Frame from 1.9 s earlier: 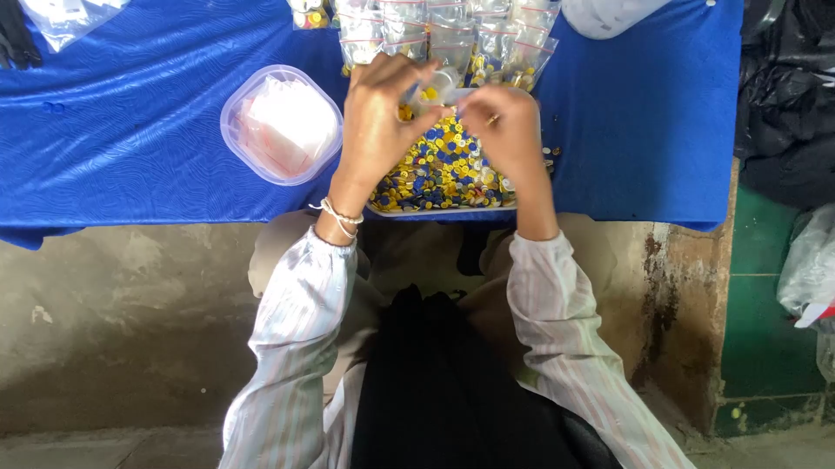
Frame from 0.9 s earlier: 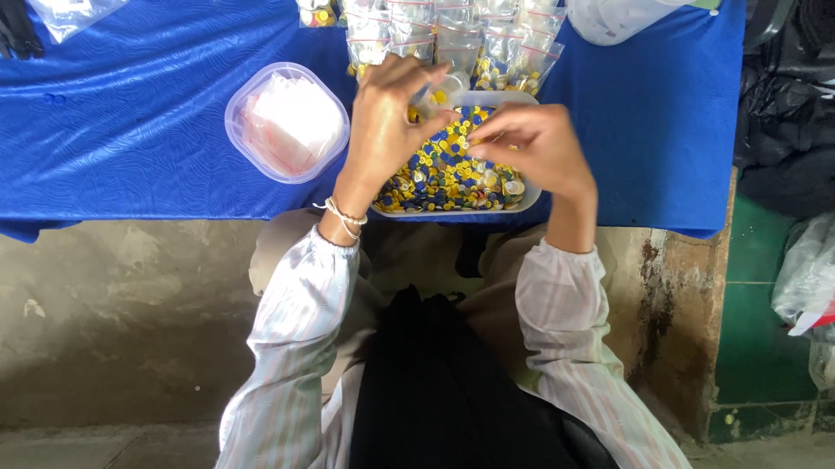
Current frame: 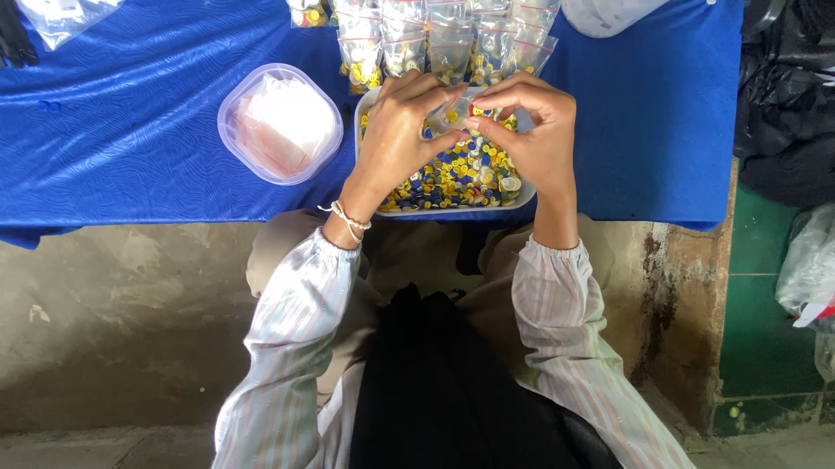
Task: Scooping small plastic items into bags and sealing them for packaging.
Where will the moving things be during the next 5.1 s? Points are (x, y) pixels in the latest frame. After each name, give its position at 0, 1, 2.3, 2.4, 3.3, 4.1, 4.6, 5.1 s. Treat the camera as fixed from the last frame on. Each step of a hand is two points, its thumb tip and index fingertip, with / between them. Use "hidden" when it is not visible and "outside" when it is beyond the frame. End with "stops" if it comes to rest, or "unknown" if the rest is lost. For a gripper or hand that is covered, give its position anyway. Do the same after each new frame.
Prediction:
small clear zip bag of buttons: (447, 115) (430, 84) (450, 119) (450, 119) (429, 82) (435, 90) (446, 116) (429, 90)
left hand: (466, 135)/(464, 89) (438, 98)/(427, 46) (465, 140)/(465, 95) (465, 139)/(464, 95) (452, 103)/(435, 46) (458, 110)/(444, 58) (468, 138)/(465, 88) (440, 95)/(428, 52)
right hand: (463, 116)/(472, 105) (406, 174)/(429, 178) (478, 114)/(480, 110) (477, 114)/(479, 110) (439, 136)/(436, 148) (475, 87)/(469, 87) (466, 100)/(480, 99) (422, 143)/(439, 139)

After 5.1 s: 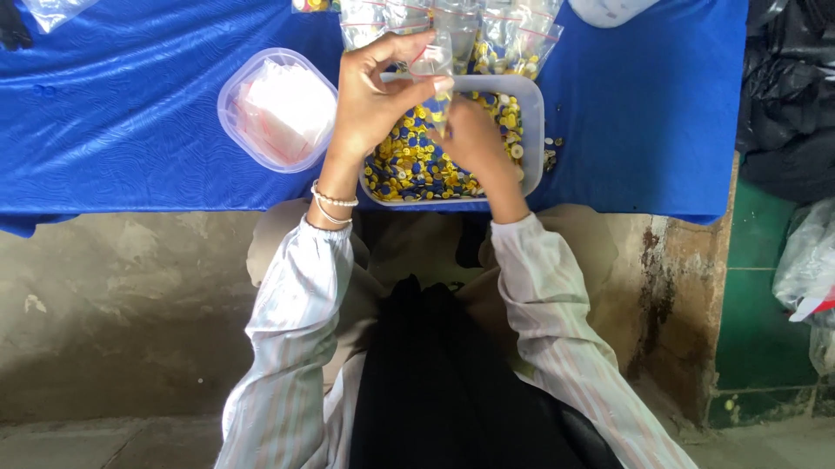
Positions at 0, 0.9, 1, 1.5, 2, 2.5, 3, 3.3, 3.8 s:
small clear zip bag of buttons: (434, 76) (442, 83) (449, 95) (455, 106) (457, 104) (445, 76) (451, 77) (452, 76) (461, 96)
left hand: (446, 81)/(435, 37) (465, 106)/(456, 48) (475, 117)/(467, 67) (478, 127)/(476, 77) (482, 127)/(481, 78) (465, 97)/(453, 43) (472, 97)/(462, 43) (470, 99)/(463, 43) (483, 120)/(478, 66)
right hand: (425, 133)/(441, 128) (485, 95)/(488, 86) (492, 92)/(494, 87) (487, 93)/(490, 83) (488, 92)/(488, 90) (479, 99)/(472, 108) (419, 169)/(442, 176) (426, 167)/(448, 172) (517, 76)/(522, 71)

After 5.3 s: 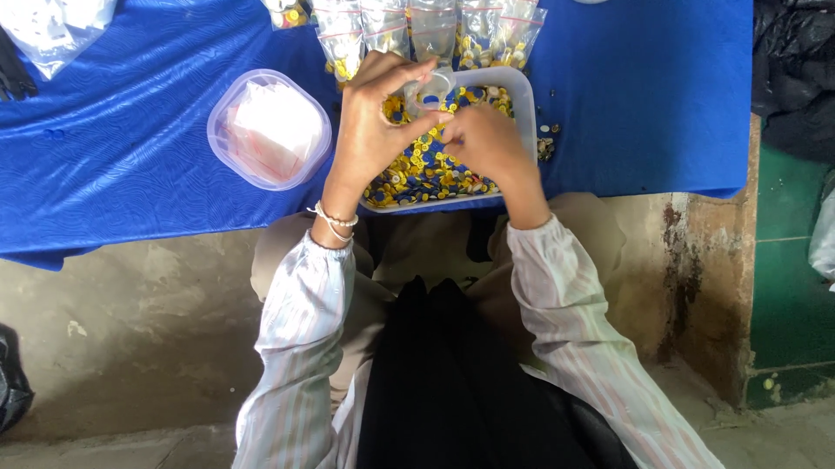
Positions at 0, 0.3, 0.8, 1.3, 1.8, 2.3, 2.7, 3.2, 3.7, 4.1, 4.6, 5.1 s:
small clear zip bag of buttons: (428, 92) (428, 93) (426, 96) (438, 109) (440, 111) (439, 111) (434, 108) (414, 86) (418, 100) (433, 110) (425, 95) (430, 118)
left hand: (447, 108)/(436, 61) (450, 113)/(435, 62) (446, 111)/(434, 63) (459, 126)/(449, 80) (464, 131)/(453, 87) (462, 131)/(451, 83) (458, 127)/(444, 81) (436, 107)/(419, 55) (443, 116)/(428, 68) (452, 128)/(443, 88) (445, 93)/(430, 68) (438, 112)/(440, 113)
right hand: (448, 141)/(470, 150) (440, 167)/(451, 168) (447, 118)/(446, 117) (465, 97)/(467, 85) (464, 88)/(466, 82) (457, 96)/(465, 90) (471, 84)/(471, 77) (445, 152)/(458, 152) (463, 93)/(462, 93) (459, 98)/(461, 73) (426, 139)/(431, 81) (439, 137)/(444, 124)

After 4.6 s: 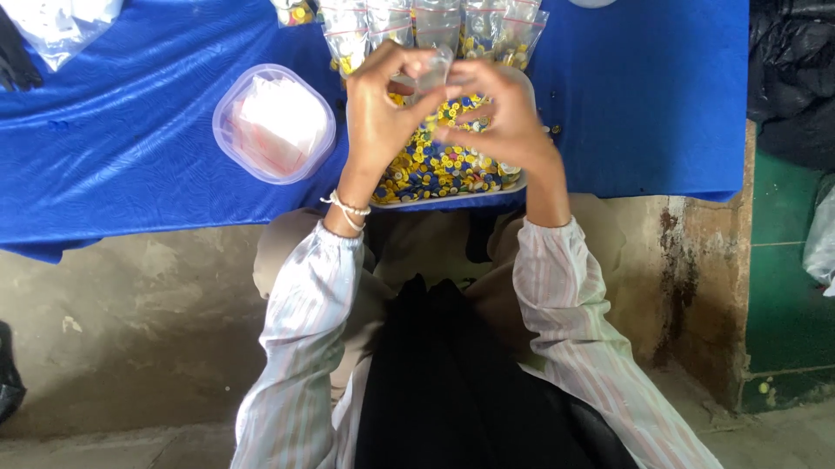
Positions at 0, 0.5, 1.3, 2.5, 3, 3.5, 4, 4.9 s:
small clear zip bag of buttons: (432, 83) (439, 116) (294, 7) stops
small clear zip bag: hidden hidden hidden hidden (321, 102) (468, 80) (448, 89) (444, 78)
left hand: (452, 82)/(438, 57) (447, 97)/(448, 99) outside (255, 99)/(244, 99) (357, 83)/(342, 64) (424, 79)/(430, 49) (442, 98)/(447, 64) (440, 93)/(452, 54)
right hand: (432, 128)/(438, 70) (445, 124)/(451, 112) (534, 153)/(528, 154) (507, 136)/(504, 136) (450, 117)/(455, 68) (469, 60)/(489, 33) (445, 89)/(444, 86) (446, 83)/(451, 65)

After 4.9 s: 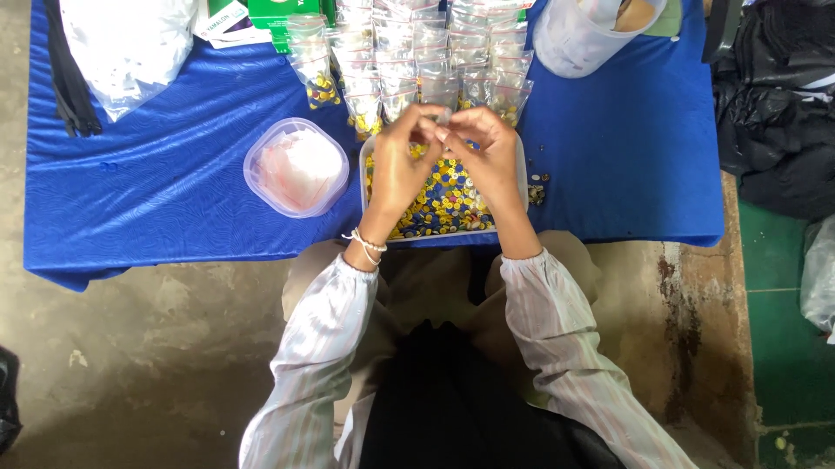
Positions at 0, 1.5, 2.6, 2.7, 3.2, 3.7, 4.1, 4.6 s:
small clear zip bag: (440, 128) (444, 149) (413, 137) (429, 146) (441, 154) (444, 158) (413, 124) (416, 126)
left hand: (436, 139)/(446, 109) (458, 163)/(456, 137) (433, 154)/(422, 111) (442, 164)/(438, 124) (448, 172)/(446, 135) (457, 177)/(448, 146) (435, 137)/(415, 106) (440, 137)/(418, 107)
right hand: (442, 133)/(446, 118) (443, 146)/(448, 144) (454, 148)/(452, 146) (463, 140)/(464, 140) (457, 142)/(460, 128) (450, 131)/(457, 125) (436, 175)/(447, 190) (412, 204)/(425, 203)

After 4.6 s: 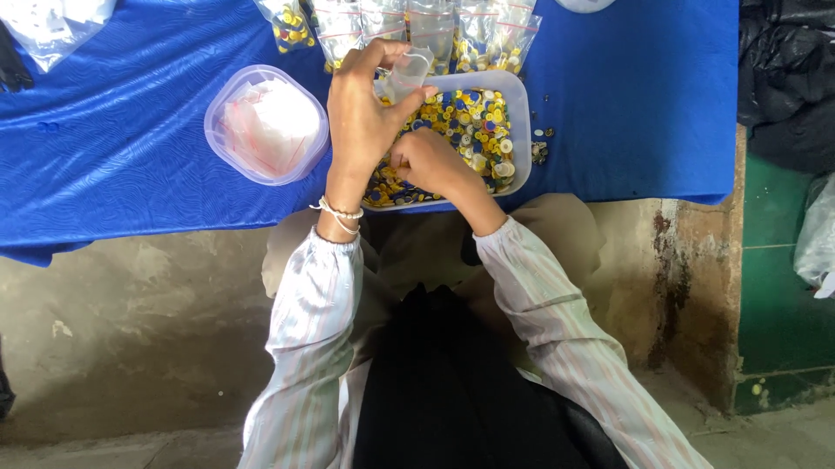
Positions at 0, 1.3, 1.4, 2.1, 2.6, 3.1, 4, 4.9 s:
small clear zip bag: (406, 76) (435, 121) (435, 123) (437, 121) (391, 74) (396, 77) (426, 110) (404, 77)
left hand: (434, 89)/(407, 51) (448, 147)/(442, 109) (453, 149)/(440, 114) (453, 149)/(442, 110) (420, 91)/(394, 49) (423, 95)/(397, 53) (448, 133)/(440, 96) (433, 89)/(405, 51)
right hand: (402, 167)/(417, 166) (445, 109)/(454, 89) (440, 111)/(446, 89) (444, 100)/(447, 86) (421, 146)/(425, 163) (398, 160)/(409, 173) (453, 97)/(451, 89) (416, 140)/(416, 156)

